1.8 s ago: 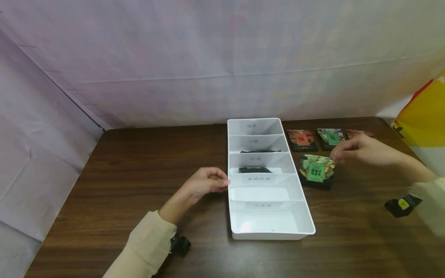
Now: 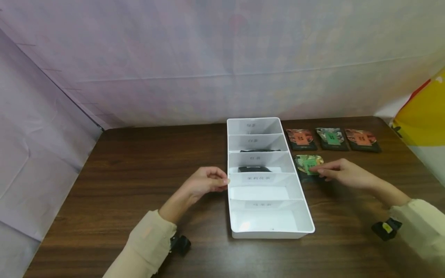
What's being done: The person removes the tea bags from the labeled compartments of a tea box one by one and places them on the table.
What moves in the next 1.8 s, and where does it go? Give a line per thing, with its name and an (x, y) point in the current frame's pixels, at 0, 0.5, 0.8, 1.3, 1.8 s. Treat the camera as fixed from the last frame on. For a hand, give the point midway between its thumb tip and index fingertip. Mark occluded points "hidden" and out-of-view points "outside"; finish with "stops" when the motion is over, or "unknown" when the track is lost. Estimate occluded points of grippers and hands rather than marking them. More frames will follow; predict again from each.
right hand: (318, 170) (318, 167) (319, 165) (323, 155) (313, 146)

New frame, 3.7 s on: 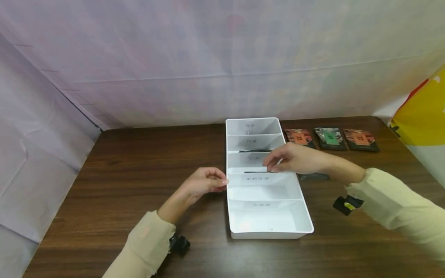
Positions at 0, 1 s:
right hand: (273, 168) (281, 164)

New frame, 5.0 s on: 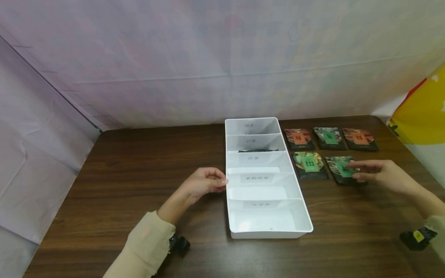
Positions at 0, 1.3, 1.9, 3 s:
right hand: (354, 169) (350, 158) (349, 163) (308, 136)

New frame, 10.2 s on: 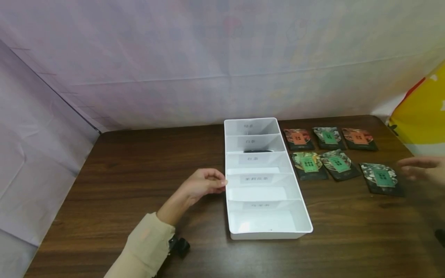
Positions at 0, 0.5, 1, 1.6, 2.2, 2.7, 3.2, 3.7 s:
green and white floral tea bag: (382, 178) (381, 178) (378, 174) (371, 165) stops
right hand: (399, 161) (384, 171) (384, 170) (378, 161) (380, 153) (374, 141) (348, 133) (316, 134)

